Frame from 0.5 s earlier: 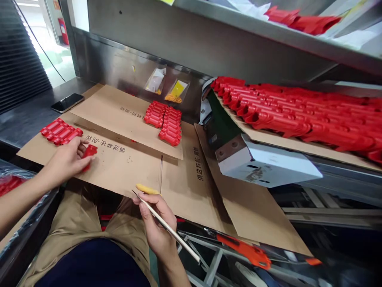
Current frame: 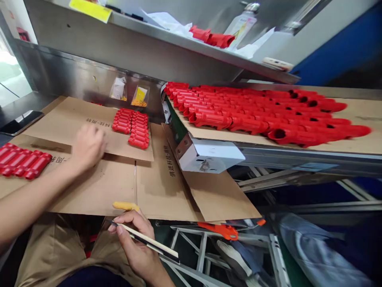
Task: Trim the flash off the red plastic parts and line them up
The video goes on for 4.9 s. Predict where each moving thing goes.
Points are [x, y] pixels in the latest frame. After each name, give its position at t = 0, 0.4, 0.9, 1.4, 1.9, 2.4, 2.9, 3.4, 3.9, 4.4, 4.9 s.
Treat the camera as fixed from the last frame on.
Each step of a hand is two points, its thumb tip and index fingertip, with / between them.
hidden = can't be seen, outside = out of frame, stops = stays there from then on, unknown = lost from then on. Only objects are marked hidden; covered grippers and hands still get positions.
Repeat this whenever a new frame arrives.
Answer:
cream utility knife: [146, 240] [162, 235] [134, 238] [129, 250] [123, 285] outside [121, 280] outside [112, 272] [109, 279] [113, 280]
red plastic tube part: [121, 128] [115, 146] [86, 234] [80, 235] [75, 222] [73, 226] [72, 228] [73, 229] [74, 231] [73, 235] [73, 236]
left hand: [103, 141]/[100, 139] [115, 153]/[113, 150] [74, 221]/[72, 236] [81, 240]/[70, 222] [75, 219]/[75, 202] [69, 221]/[71, 202] [69, 222]/[71, 206] [71, 221]/[73, 207] [77, 232]/[70, 225] [78, 235]/[71, 233] [80, 236]/[73, 234]
right hand: [116, 226]/[113, 226] [138, 217]/[133, 221] [103, 230]/[104, 242] [95, 241]/[100, 247] [88, 253]/[87, 241] [85, 268]/[75, 258] [87, 265]/[79, 257] [83, 268]/[76, 261] [87, 248]/[81, 237] [85, 248]/[77, 242] [88, 249]/[80, 242]

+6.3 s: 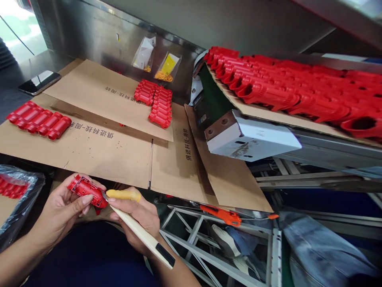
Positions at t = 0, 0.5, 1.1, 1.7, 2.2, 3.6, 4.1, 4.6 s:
cream utility knife: [140, 231] [141, 231] [141, 232] [144, 229] [146, 218] [149, 211] [138, 224] [137, 226]
red plastic tube part: [88, 191] [89, 191] [88, 192] [86, 193] [94, 194] [95, 195] [100, 200] [101, 201]
left hand: [95, 191]/[93, 183] [95, 192]/[93, 183] [91, 195]/[91, 183] [89, 195]/[88, 183] [93, 191]/[93, 171] [94, 189]/[100, 171] [97, 196]/[97, 179] [97, 200]/[97, 183]
right hand: [110, 213]/[106, 201] [110, 211]/[108, 202] [111, 212]/[109, 206] [113, 213]/[112, 204] [113, 207]/[112, 200] [115, 205]/[110, 201] [114, 209]/[110, 196] [112, 206]/[107, 196]

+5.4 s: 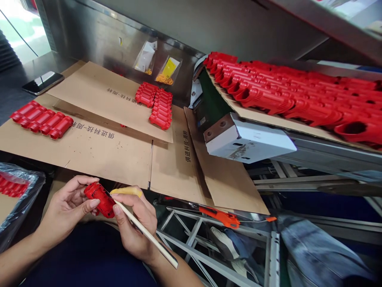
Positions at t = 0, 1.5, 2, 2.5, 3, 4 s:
cream utility knife: [144, 231] [151, 207] [158, 214] [165, 207] [169, 206] [166, 193]
red plastic tube part: [101, 199] [99, 197] [98, 194] [89, 215] [73, 128] [72, 130]
red plastic tube part: [144, 100] [144, 100] [144, 100] [144, 100] [144, 100] [117, 182]
left hand: [100, 198]/[97, 182] [92, 190]/[94, 175] [92, 183]/[99, 170] [88, 195]/[104, 194] [79, 127]/[73, 123] [109, 187]/[111, 179]
right hand: [115, 206]/[112, 198] [135, 206]/[128, 197] [151, 229]/[141, 218] [140, 187]/[138, 184] [145, 187]/[141, 183] [134, 185]/[132, 187]

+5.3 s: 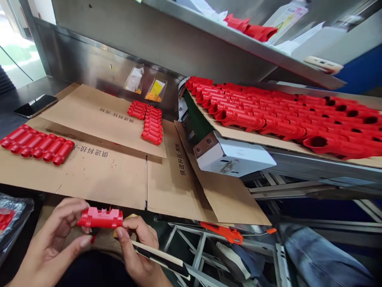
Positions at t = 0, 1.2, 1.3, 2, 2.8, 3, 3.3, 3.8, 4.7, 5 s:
cream utility knife: [156, 257] [130, 228] [124, 228] [135, 274] outside outside [131, 281] [140, 280] [137, 278] [137, 278]
red plastic tube part: [100, 218] [92, 225] [85, 222] [82, 214] [86, 224] [87, 224] [87, 225] [87, 215] [84, 216] [82, 216]
left hand: [90, 228]/[86, 207] [87, 222]/[93, 212] [88, 224]/[86, 204] [81, 204]/[83, 192] [93, 205]/[102, 200] [94, 204]/[102, 200] [94, 205]/[102, 202] [87, 203]/[88, 193] [88, 220]/[74, 208] [86, 219]/[73, 209]
right hand: [119, 230]/[117, 232] [100, 225]/[103, 237] [95, 224]/[101, 236] [99, 252]/[93, 241] [86, 270]/[79, 256] [89, 269]/[79, 260] [91, 263]/[84, 262] [101, 257]/[95, 249] [110, 241]/[104, 231] [110, 241]/[105, 234]

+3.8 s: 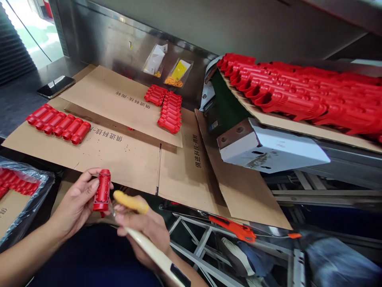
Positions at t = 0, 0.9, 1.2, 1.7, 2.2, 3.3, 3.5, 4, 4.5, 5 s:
cream utility knife: [152, 252] [149, 250] [149, 250] [142, 255] [156, 203] [143, 248] [146, 246] [170, 212] [153, 239] [152, 247]
red plastic tube part: [103, 191] [100, 190] [99, 190] [101, 189] [104, 192] [104, 196] [104, 197] [107, 208] [94, 191] [94, 194]
left hand: [103, 181]/[103, 172] [105, 194]/[92, 183] [103, 194]/[91, 184] [101, 185]/[91, 176] [105, 192]/[98, 181] [110, 200]/[104, 197] [109, 199]/[104, 195] [107, 197]/[110, 181] [103, 193]/[100, 184] [103, 197]/[101, 188]
right hand: [116, 227]/[111, 220] [123, 215]/[119, 206] [123, 216]/[120, 209] [121, 213]/[114, 209] [135, 209]/[129, 205] [120, 212]/[114, 205] [120, 213]/[115, 206] [133, 193]/[128, 191] [124, 210]/[120, 200] [121, 216]/[116, 205]

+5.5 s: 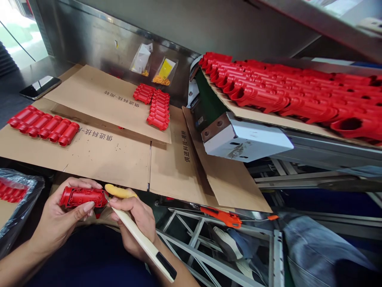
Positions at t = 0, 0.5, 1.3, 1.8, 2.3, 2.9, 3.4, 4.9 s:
cream utility knife: [142, 239] [147, 244] [137, 247] [153, 218] [140, 242] [142, 227] [149, 223] [153, 205]
red plastic tube part: [84, 198] [85, 193] [85, 202] [88, 197] [88, 191] [97, 202] [82, 134] [80, 136]
red plastic tube part: [141, 98] [141, 98] [141, 98] [141, 98] [141, 98] [141, 98] [141, 98] [106, 194]
left hand: [94, 200]/[89, 189] [95, 196]/[91, 186] [98, 202]/[90, 192] [97, 197]/[89, 184] [95, 193]/[85, 174] [96, 196]/[98, 179] [90, 138]/[86, 135] [94, 185]/[93, 192]
right hand: [112, 212]/[108, 205] [110, 251]/[110, 243] [114, 212]/[107, 205] [127, 200]/[126, 194] [108, 222]/[103, 212] [115, 212]/[110, 201] [124, 200]/[122, 193] [123, 196]/[124, 204]

